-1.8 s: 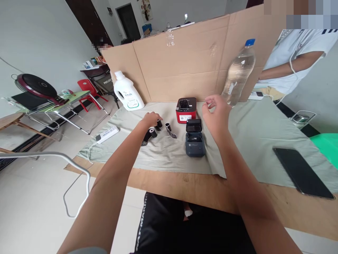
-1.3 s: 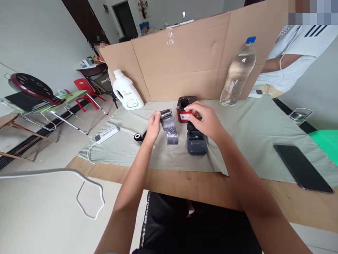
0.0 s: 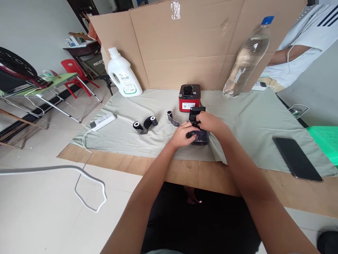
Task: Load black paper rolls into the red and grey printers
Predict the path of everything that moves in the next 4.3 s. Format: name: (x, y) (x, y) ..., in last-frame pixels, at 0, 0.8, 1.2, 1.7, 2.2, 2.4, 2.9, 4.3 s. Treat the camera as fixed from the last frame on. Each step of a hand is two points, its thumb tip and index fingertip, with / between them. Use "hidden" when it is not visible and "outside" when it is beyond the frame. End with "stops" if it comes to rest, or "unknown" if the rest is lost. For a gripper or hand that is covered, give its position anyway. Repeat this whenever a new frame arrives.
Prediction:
grey portable printer: (199, 131) (198, 131) (198, 134) (199, 134) (198, 134) (198, 134) (201, 134) (216, 108)
left hand: (196, 135)/(200, 131) (195, 129)/(200, 131) (191, 125)/(189, 133) (193, 127)/(187, 131) (195, 126)/(184, 133) (192, 127)/(186, 136) (195, 130)/(192, 139) (220, 176)/(232, 168)
right hand: (201, 124)/(198, 124) (202, 111)/(199, 110) (202, 128)/(199, 127) (199, 128)/(202, 119) (200, 130)/(201, 121) (194, 127)/(200, 121) (190, 128)/(198, 127) (226, 102)/(232, 98)

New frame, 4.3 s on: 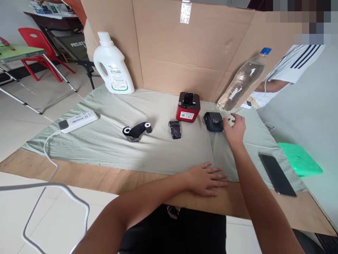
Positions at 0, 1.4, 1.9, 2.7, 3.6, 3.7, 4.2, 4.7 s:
grey portable printer: (213, 122) (217, 112) (219, 115) (223, 116) stops
red and black printer: (189, 107) (189, 107) (189, 107) (197, 113) (202, 139) stops
left hand: (218, 196)/(228, 186) (214, 202)/(225, 192) (206, 155)/(211, 153) (190, 125)/(185, 108) (191, 154)/(192, 139) (191, 154)/(194, 141) (191, 154)/(194, 145) (190, 153)/(194, 146)
right hand: (225, 119)/(229, 114) (209, 117)/(221, 115) (203, 113)/(211, 106) (199, 128)/(211, 110) (201, 155)/(217, 139) (201, 155)/(218, 139) (199, 155)/(210, 143) (202, 154)/(211, 144)

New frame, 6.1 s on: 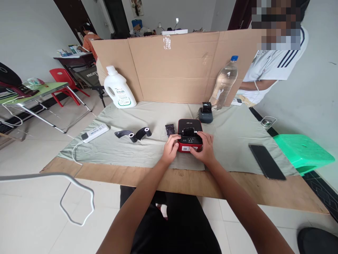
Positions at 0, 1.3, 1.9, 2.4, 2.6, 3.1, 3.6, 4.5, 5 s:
black paper roll: hidden (189, 134) (188, 131) (188, 132) (188, 133) (188, 131) (178, 134) (158, 134) (155, 133)
left hand: (177, 143)/(181, 139) (180, 144)/(182, 138) (180, 144)/(182, 138) (181, 144)/(183, 139) (180, 144)/(183, 139) (181, 144)/(182, 139) (175, 140)/(174, 131) (156, 132)/(157, 131) (161, 133)/(155, 131)
right hand: (190, 146)/(196, 133) (192, 122)/(196, 127) (193, 131)/(188, 131) (191, 135)/(190, 135) (191, 135)/(191, 136) (192, 129)/(189, 131) (178, 128)/(177, 130) (170, 133)/(164, 130) (155, 158)/(152, 154)

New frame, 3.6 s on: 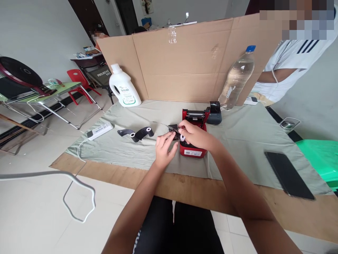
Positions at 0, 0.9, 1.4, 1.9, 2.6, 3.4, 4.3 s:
black paper roll: (173, 130) (173, 130) (173, 130) (173, 130) (173, 130) (168, 120) (190, 123)
black paper roll: (178, 136) (156, 135) (155, 134) (148, 125) (147, 121) (143, 123) (143, 123)
left hand: (176, 143)/(176, 133) (156, 133)/(158, 132) (162, 134)/(156, 132) (150, 126)/(147, 125) (150, 124)/(146, 121) (169, 123)/(169, 121) (189, 126)/(197, 111)
right hand: (180, 129)/(179, 132) (171, 135)/(165, 131) (154, 161)/(151, 156) (153, 167)/(148, 163) (154, 167)/(148, 164) (154, 164)/(149, 163) (195, 127)/(193, 122)

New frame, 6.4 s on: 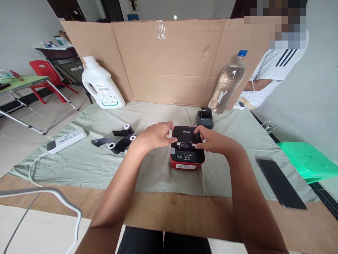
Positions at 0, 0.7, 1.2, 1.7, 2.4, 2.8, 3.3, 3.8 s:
grey portable printer: (205, 119) (205, 119) (205, 119) (205, 119) (191, 140) (184, 150) (185, 152) (184, 154)
red and black printer: (187, 147) (187, 149) (180, 114) (178, 117) stops
right hand: (196, 146)/(195, 137) (191, 166)/(197, 139) (179, 122)/(187, 106) (197, 117)/(212, 109) (185, 148)/(206, 132) (174, 158)/(197, 138) (176, 156)/(197, 139) (190, 147)/(197, 137)

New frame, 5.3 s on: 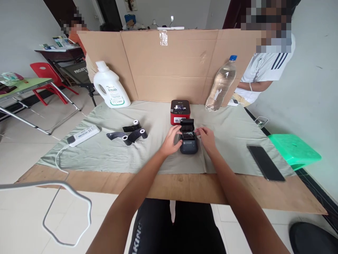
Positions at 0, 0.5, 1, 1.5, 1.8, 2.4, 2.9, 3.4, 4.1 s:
black paper roll: (187, 135) (188, 136) (184, 132) (178, 127) (177, 128) (176, 128) (157, 120) (147, 124) (149, 126)
left hand: (182, 140)/(182, 126) (184, 145)/(184, 130) (178, 132)/(178, 130) (175, 130)/(173, 125) (175, 129)/(174, 126) (175, 129)/(174, 125) (178, 132)/(177, 126) (179, 135)/(176, 122) (180, 134)/(175, 121)
right hand: (198, 129)/(195, 130) (192, 137)/(187, 137) (188, 134)/(185, 132) (178, 127)/(177, 125) (177, 128)/(177, 126) (178, 128)/(176, 124) (157, 122)/(156, 114) (141, 126)/(142, 120) (138, 136)/(133, 131)

